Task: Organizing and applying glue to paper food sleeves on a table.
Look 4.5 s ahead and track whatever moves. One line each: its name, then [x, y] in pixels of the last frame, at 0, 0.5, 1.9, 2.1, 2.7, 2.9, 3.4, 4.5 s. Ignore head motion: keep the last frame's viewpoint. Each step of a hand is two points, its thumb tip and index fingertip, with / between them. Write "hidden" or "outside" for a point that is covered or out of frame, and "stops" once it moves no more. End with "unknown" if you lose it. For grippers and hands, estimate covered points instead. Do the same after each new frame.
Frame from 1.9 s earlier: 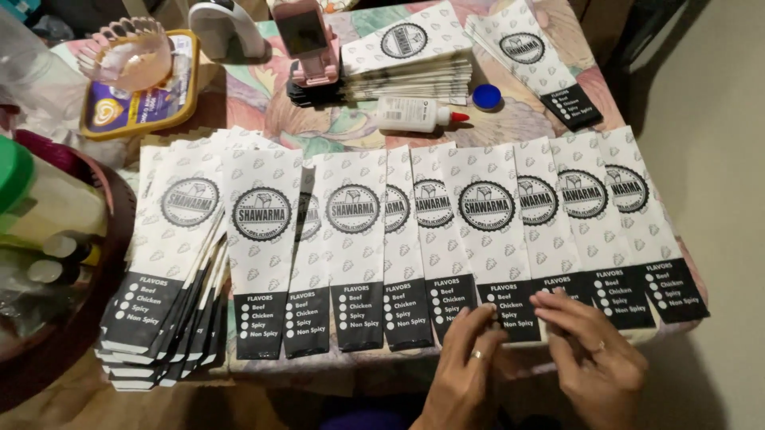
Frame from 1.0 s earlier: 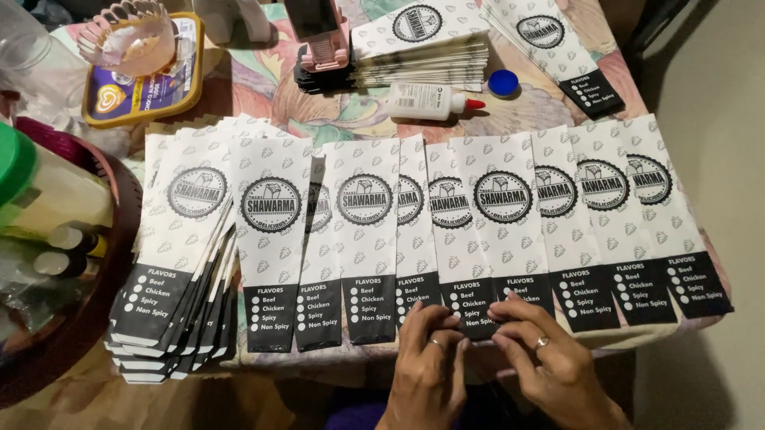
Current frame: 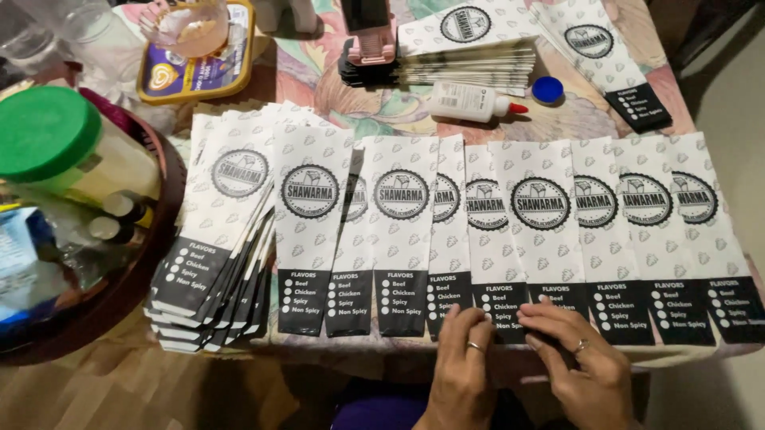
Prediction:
left hand: [484, 337]/[490, 325] [425, 354]/[436, 331] [436, 330]/[436, 317] [442, 329]/[438, 320] [389, 365]/[394, 328] [375, 357]/[388, 334] [377, 349]/[387, 343] [408, 329]/[390, 318]
right hand: [528, 335]/[521, 320] [465, 357]/[461, 330] [472, 331]/[465, 320] [472, 335]/[467, 318] [435, 355]/[430, 332] [423, 360]/[421, 337] [431, 353]/[429, 338] [428, 333]/[421, 321]

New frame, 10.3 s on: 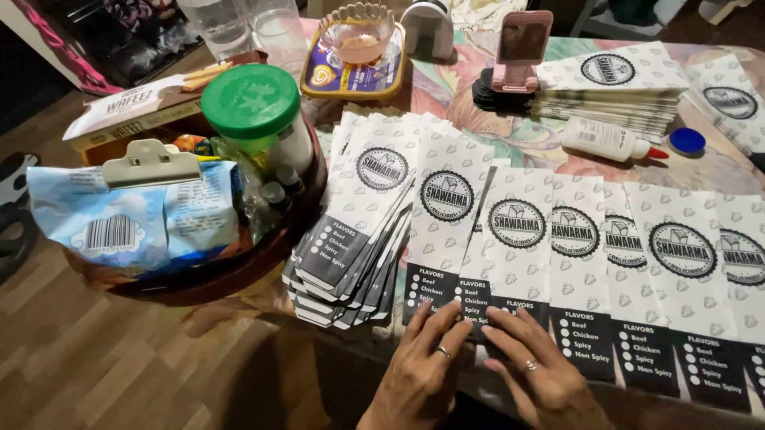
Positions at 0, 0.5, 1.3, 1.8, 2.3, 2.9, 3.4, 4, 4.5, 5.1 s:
left hand: [448, 357]/[467, 321] [445, 347]/[455, 338] [456, 333]/[448, 327] [471, 324]/[454, 312] [448, 327]/[452, 323] [405, 348]/[410, 314] [399, 340]/[406, 323] [412, 315]/[399, 305] [396, 318]/[400, 302] [399, 315]/[393, 299]
right hand: [489, 363]/[486, 330] [493, 367]/[482, 340] [470, 336]/[482, 321] [485, 337]/[482, 321] [489, 340]/[478, 328] [427, 354]/[427, 331] [436, 342]/[437, 334] [433, 326]/[440, 324] [437, 327]/[442, 321] [433, 318]/[437, 320]

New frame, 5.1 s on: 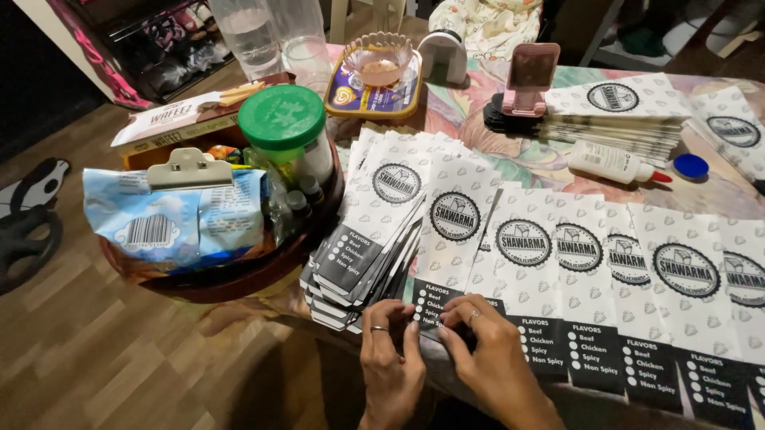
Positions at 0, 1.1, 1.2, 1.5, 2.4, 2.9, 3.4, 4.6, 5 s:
bunch of white and black shawarma paper sleeves: [622, 296] [622, 296] [622, 296] [622, 296] [603, 301] [558, 294] [576, 295] [556, 283] [555, 280]
left hand: [410, 323]/[405, 307] [400, 336]/[412, 307] [395, 346]/[413, 307] [437, 352]/[437, 326] [577, 321]/[533, 257] [574, 305]/[529, 252] [590, 322]/[535, 254] [595, 299]/[534, 255] [577, 293]/[529, 261]
right hand: [442, 327]/[446, 330] [442, 341]/[443, 321] [446, 342]/[449, 340] [503, 360]/[507, 335] [687, 327]/[747, 290] [610, 337]/[654, 275] [614, 347]/[658, 275] [572, 287]/[624, 242] [555, 288]/[595, 245]

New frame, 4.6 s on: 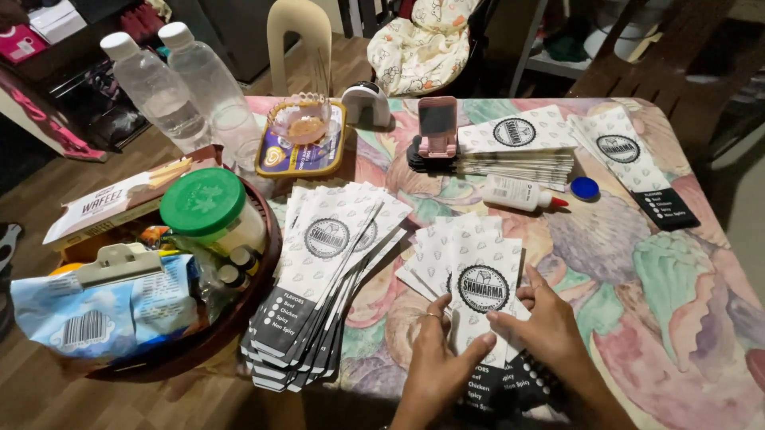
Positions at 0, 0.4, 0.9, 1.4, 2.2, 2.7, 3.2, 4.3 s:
bunch of white and black shawarma paper sleeves: [480, 308] [482, 305] [466, 289] [484, 286] [493, 297] [496, 303] [489, 303] [501, 307]
left hand: [492, 333]/[449, 293] [481, 327]/[448, 296] [470, 304]/[454, 306] [474, 303]/[471, 295] [469, 310]/[473, 287] [469, 311]/[468, 284] [466, 312]/[457, 285] [468, 313]/[466, 292]
right hand: [490, 314]/[533, 264] [477, 315]/[511, 269] [506, 326]/[493, 271] [555, 333]/[556, 306] [570, 321]/[569, 323] [581, 359]/[593, 317] [592, 382]/[586, 331] [567, 403]/[670, 332]

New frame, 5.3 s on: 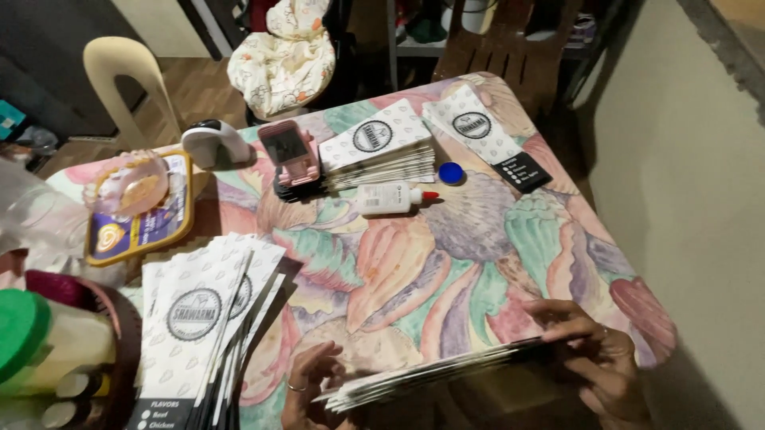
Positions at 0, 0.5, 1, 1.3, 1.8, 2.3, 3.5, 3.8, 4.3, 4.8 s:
left hand: [354, 393]/[333, 345] [358, 407]/[351, 353] [361, 405]/[347, 350] [352, 408]/[344, 348] [348, 399]/[342, 344] [342, 387]/[345, 350] [383, 396]/[356, 345] [378, 398]/[358, 348] [352, 391]/[346, 349] [355, 391]/[349, 350]
right hand: [560, 353]/[548, 340] [566, 362]/[580, 315] [586, 349]/[588, 323] [642, 368]/[575, 296] [587, 380]/[591, 374] [603, 373]/[615, 365] [595, 375]/[606, 352] [588, 370]/[592, 346] [588, 368]/[578, 359] [579, 376]/[570, 367]

